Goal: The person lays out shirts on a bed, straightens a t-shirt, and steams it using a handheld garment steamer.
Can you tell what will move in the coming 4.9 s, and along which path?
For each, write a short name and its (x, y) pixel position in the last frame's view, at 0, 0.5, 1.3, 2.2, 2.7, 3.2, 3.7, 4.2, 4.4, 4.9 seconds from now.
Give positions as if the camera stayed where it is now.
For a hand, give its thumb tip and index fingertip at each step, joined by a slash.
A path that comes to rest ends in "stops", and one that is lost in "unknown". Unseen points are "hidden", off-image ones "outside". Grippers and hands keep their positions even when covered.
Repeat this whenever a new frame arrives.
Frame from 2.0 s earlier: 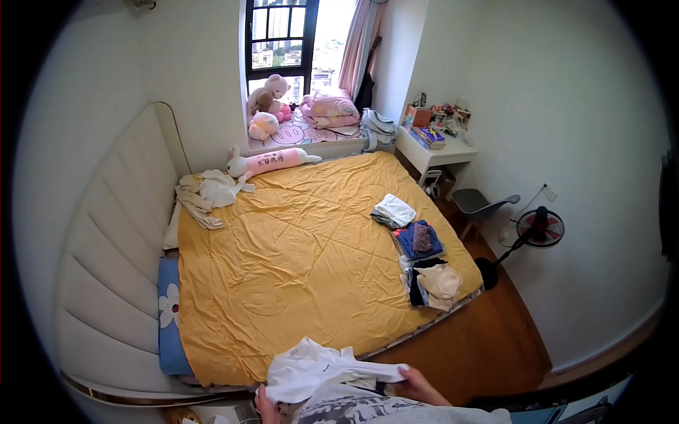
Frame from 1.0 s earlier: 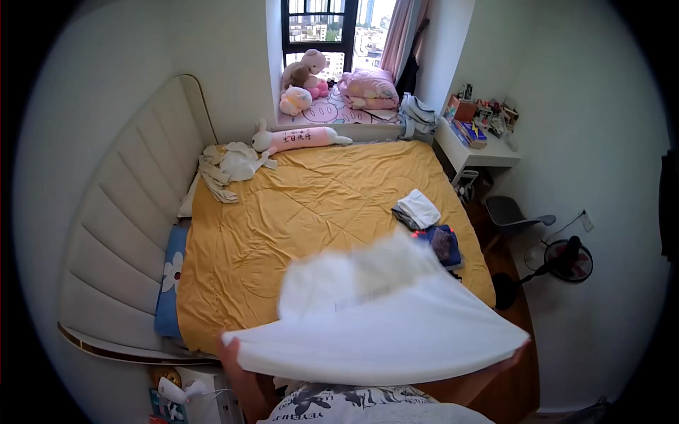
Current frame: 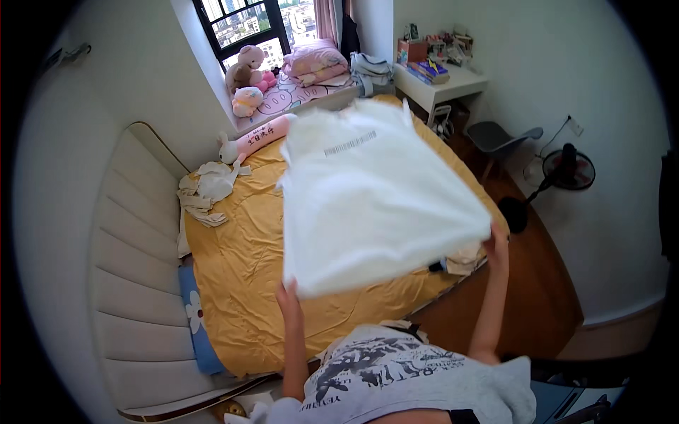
white t-shirt with black chest text: (366, 201) (391, 284) (343, 168) (357, 201) stops
cream t-shirt: (197, 204) (197, 204) (197, 204) (197, 204) (197, 204) (197, 204) (197, 204) (196, 208) (203, 209) (248, 283)
left hand: (287, 281)/(287, 276) (267, 240)/(266, 244) (288, 200)/(288, 206) (356, 358)/(359, 360) (343, 333)/(345, 334) (280, 353)/(281, 353) (212, 266)/(210, 263) (214, 229)/(216, 230) (214, 242)/(216, 243) (294, 364)/(291, 371)
right hand: (494, 221)/(485, 214) (528, 179)/(519, 176) (427, 143)/(422, 145) (409, 330)/(409, 334) (382, 281)/(381, 282) (331, 277)/(334, 271) (280, 294)/(283, 267) (281, 297)/(285, 271) (282, 296)/(286, 270) (289, 307)/(292, 300)

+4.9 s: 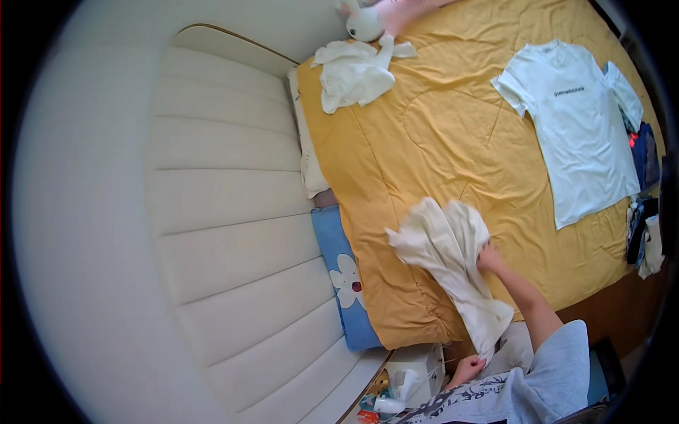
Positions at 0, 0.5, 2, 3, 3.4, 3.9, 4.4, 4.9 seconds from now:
cream t-shirt: (451, 254) (456, 306) outside hidden (529, 405) outside (486, 413) outside
left hand: (485, 359)/(478, 366) (476, 359)/(464, 367) outside/(492, 423) outside (449, 423)/(453, 420) outside outside outside
right hand: (477, 260)/(479, 246) (488, 306)/(487, 306) (557, 409)/(551, 393) unknown

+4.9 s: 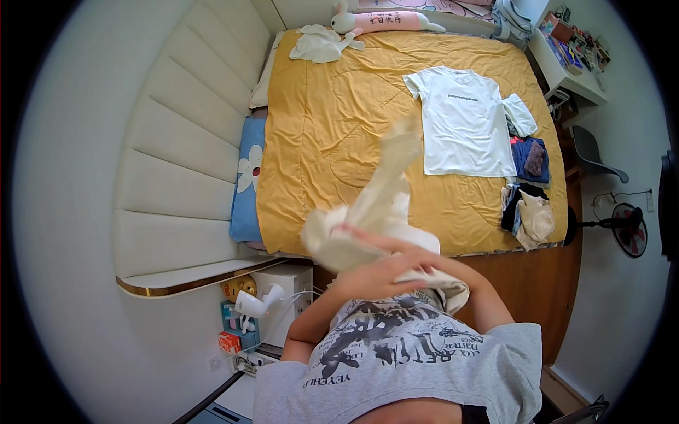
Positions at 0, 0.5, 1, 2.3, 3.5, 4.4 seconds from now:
cream t-shirt: (377, 223) (381, 265) (380, 269) (373, 107) (372, 193) (374, 203)
left hand: (421, 285)/(434, 267) (338, 304)/(338, 282) (305, 295)/(304, 288) (249, 81)/(253, 79) (315, 264)/(315, 265) (327, 218)/(319, 217)
right hand: (347, 229)/(341, 227) (424, 298)/(411, 280) (448, 307)/(433, 290) (482, 47)/(480, 42) (425, 259)/(423, 259) (430, 228)/(431, 225)

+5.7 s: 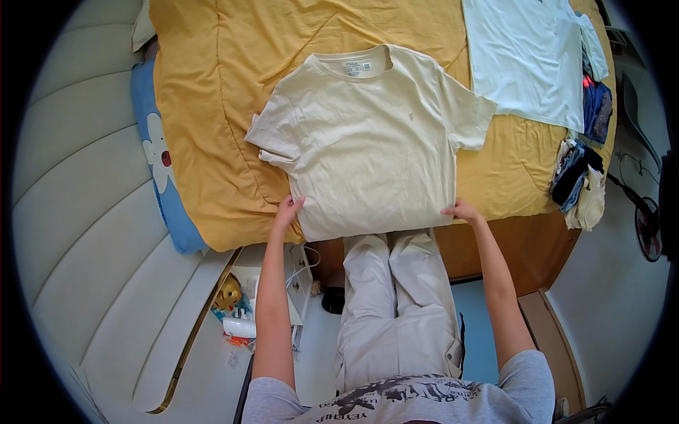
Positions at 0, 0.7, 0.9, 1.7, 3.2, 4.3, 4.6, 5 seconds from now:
white t-shirt with black chest text: (525, 53) (525, 53) (525, 53) (525, 53) (525, 53) (500, 44) (508, 43) (505, 39)
cream t-shirt: (371, 148) (327, 161) (275, 170) (179, 200) (401, 136) (454, 145) stops
left hand: (304, 197)/(303, 195) (285, 158)/(273, 156) (286, 160)/(277, 162) (289, 185)/(277, 177) (327, 194)/(318, 196) (442, 100)/(441, 106) (464, 105)/(457, 112) (454, 108)/(451, 115)
right hand: (441, 209)/(441, 206) (386, 144)/(386, 139) (275, 130)/(281, 119) (272, 138)/(267, 145) (469, 146)/(468, 148) (460, 152)/(452, 175) (457, 152)/(451, 177) (457, 158)/(450, 178)

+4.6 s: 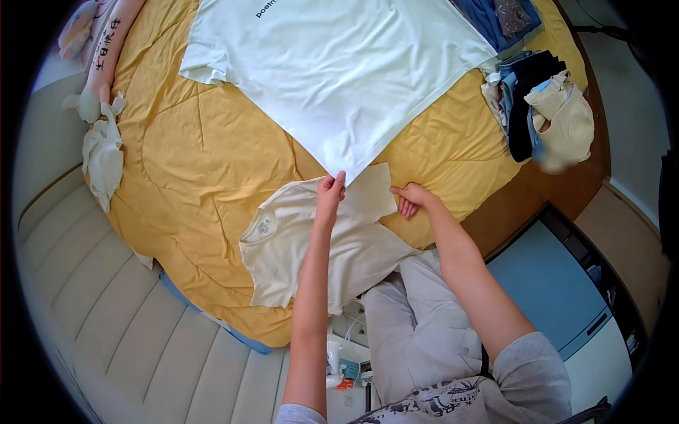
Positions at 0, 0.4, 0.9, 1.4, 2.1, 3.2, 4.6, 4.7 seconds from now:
white t-shirt with black chest text: (334, 58) (332, 54) (327, 101) outside hidden outside stops
cream t-shirt: (334, 244) (334, 244) (334, 244) (334, 244) (334, 244) (334, 244) (304, 272) (305, 273)
left hand: (343, 172)/(344, 183) (337, 184)/(342, 188) (341, 291)/(345, 283) outside unknown
right hand: (390, 187)/(401, 209) (393, 193)/(402, 209) (437, 101)/(419, 101) (659, 213)/(653, 193) unknown

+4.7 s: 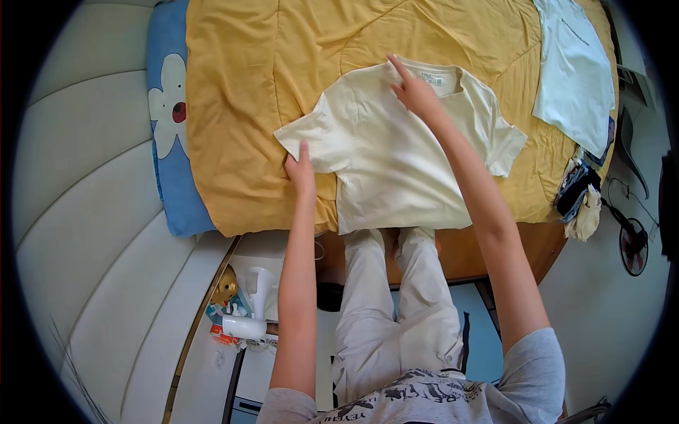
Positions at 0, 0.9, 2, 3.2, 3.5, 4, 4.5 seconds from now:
cream t-shirt: (395, 154) (404, 146) (453, 151) (420, 148) (416, 153) (399, 177) (399, 177)
left hand: (305, 142)/(304, 139) (351, 222)/(348, 217) (435, 63)/(428, 67) (413, 219)/(410, 199) (383, 225)/(383, 208) (366, 255)/(364, 249) (370, 226)/(363, 215)
right hand: (400, 88)/(395, 69) (458, 180)/(471, 169) (508, 132)/(509, 132) (464, 205)/(463, 210) (465, 212)/(464, 215) (441, 245)/(446, 234) (435, 217)/(438, 208)

